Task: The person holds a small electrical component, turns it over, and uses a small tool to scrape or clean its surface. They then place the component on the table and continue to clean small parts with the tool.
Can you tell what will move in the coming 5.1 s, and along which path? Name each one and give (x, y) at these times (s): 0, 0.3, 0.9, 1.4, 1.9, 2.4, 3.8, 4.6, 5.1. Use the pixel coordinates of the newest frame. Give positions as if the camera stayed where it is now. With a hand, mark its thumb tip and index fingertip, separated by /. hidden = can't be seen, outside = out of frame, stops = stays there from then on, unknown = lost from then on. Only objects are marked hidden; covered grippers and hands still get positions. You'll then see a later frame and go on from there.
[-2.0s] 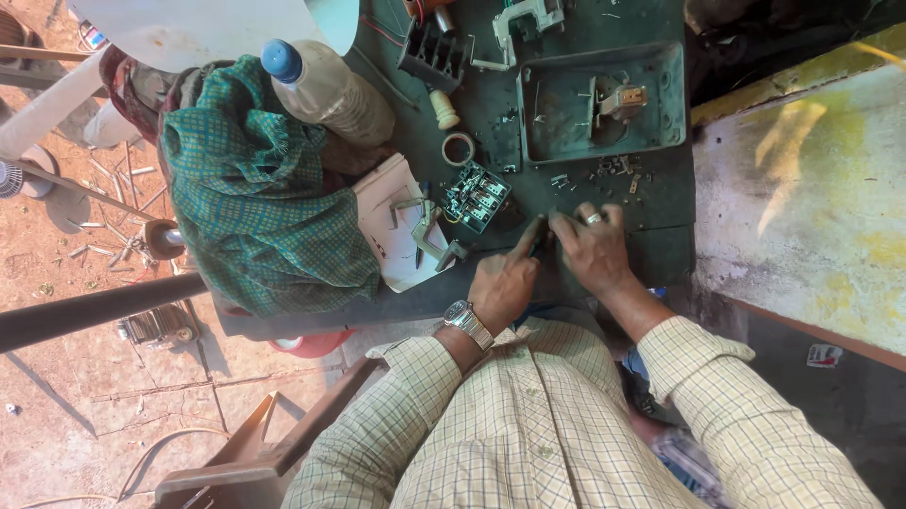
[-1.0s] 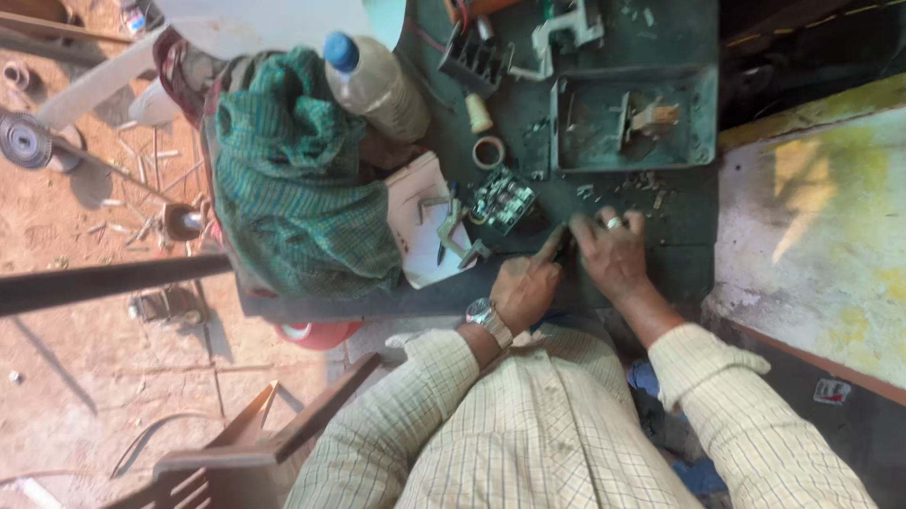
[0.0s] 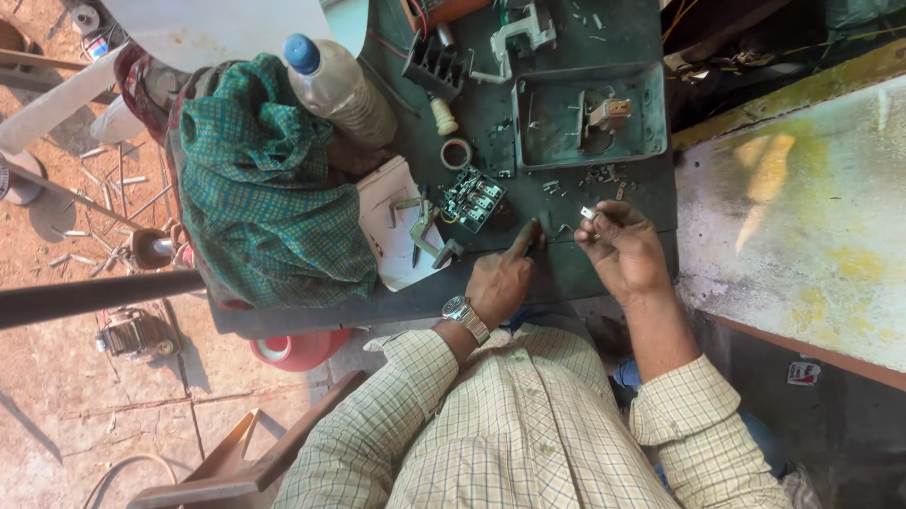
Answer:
small metal contact piece: (587, 213) (573, 217) hidden hidden hidden hidden (617, 230) (547, 231) hidden
right hand: (596, 213)/(599, 200) (579, 220)/(584, 207) (545, 223)/(542, 222) (550, 217)/(545, 217) (542, 219)/(539, 219) (546, 201)/(545, 200) (604, 227)/(598, 218) (546, 226)/(546, 218) (545, 225)/(546, 217)

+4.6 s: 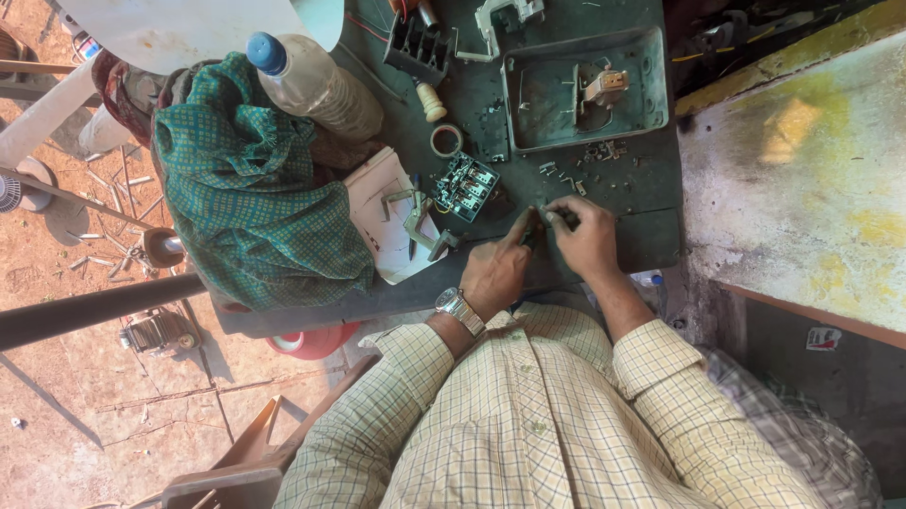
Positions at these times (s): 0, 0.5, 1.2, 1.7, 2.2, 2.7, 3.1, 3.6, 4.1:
left hand: (518, 262)/(521, 264) (518, 260)/(519, 261) (518, 260)/(517, 264) (517, 257)/(520, 259) (518, 256)/(521, 253) (519, 254)/(522, 255) (519, 253)/(523, 250) (518, 253)/(523, 247) (525, 245)/(529, 228)

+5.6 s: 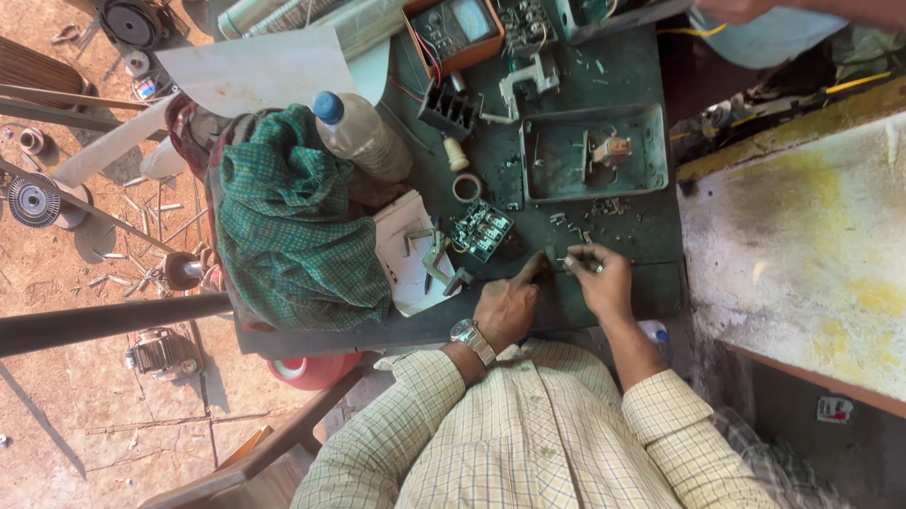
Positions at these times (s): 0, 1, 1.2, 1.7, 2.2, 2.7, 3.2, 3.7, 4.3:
small metal contact piece: (568, 262) hidden hidden hidden hidden (594, 251) (572, 243) stops
small metal contact piece: hidden hidden hidden hidden hidden hidden hidden (619, 207) (623, 241)
right hand: (558, 248)/(559, 238) (542, 251)/(542, 242) (544, 248)/(542, 240) (547, 250)/(542, 239) (546, 247)/(543, 236) (586, 242)/(590, 232) (563, 237)/(571, 224) (615, 195)/(621, 188) (641, 239)/(633, 237)

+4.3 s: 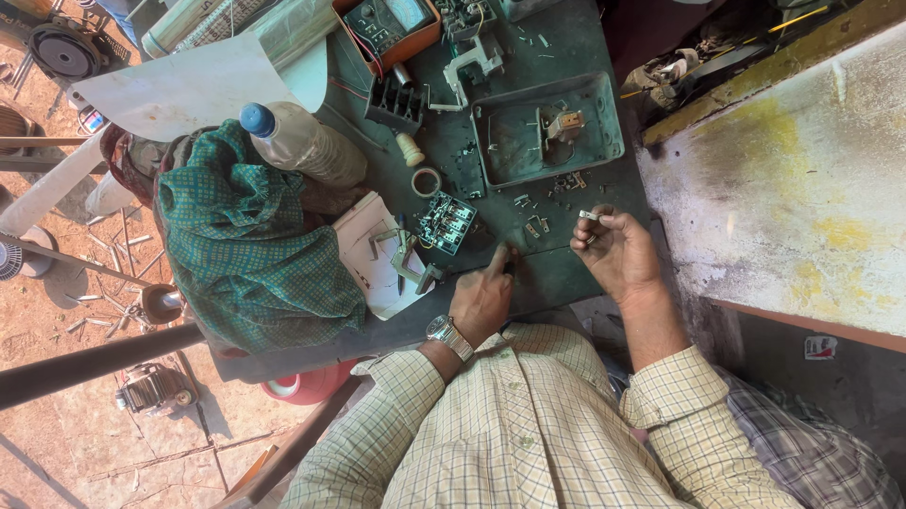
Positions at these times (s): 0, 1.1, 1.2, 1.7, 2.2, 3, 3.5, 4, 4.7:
left hand: (503, 288)/(504, 287) (504, 282)/(504, 285) (503, 283)/(503, 286) (506, 278)/(509, 267) (507, 285)/(507, 283) (513, 278)/(512, 282) (511, 279)/(509, 282) (512, 281)/(511, 285) (518, 271)/(513, 270)
right hand: (604, 211)/(597, 210) (515, 243)/(510, 233) (515, 243)/(510, 232) (517, 239)/(510, 228) (521, 246)/(511, 234) (523, 240)/(511, 226) (525, 245)/(511, 229) (526, 249)/(512, 232) (513, 235)/(509, 223)

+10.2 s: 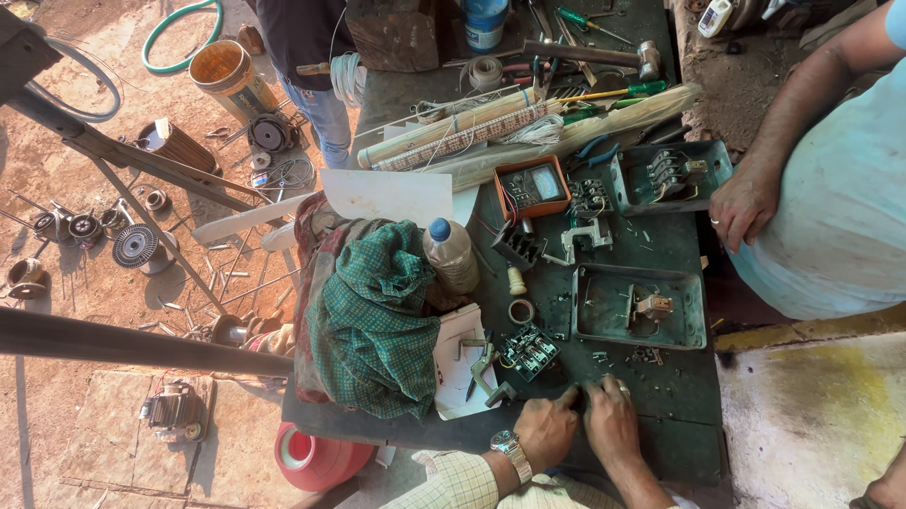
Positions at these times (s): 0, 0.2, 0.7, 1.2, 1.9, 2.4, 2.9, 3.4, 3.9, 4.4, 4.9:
right hand: (595, 396)/(585, 374) (595, 397)/(587, 374) (595, 401)/(589, 378) (584, 387)/(579, 368) (592, 390)/(583, 369) (597, 386)/(591, 370) (601, 397)/(604, 388) (589, 399)/(590, 389) (592, 396)/(586, 382) (592, 388)/(587, 379) (596, 375)/(594, 365)

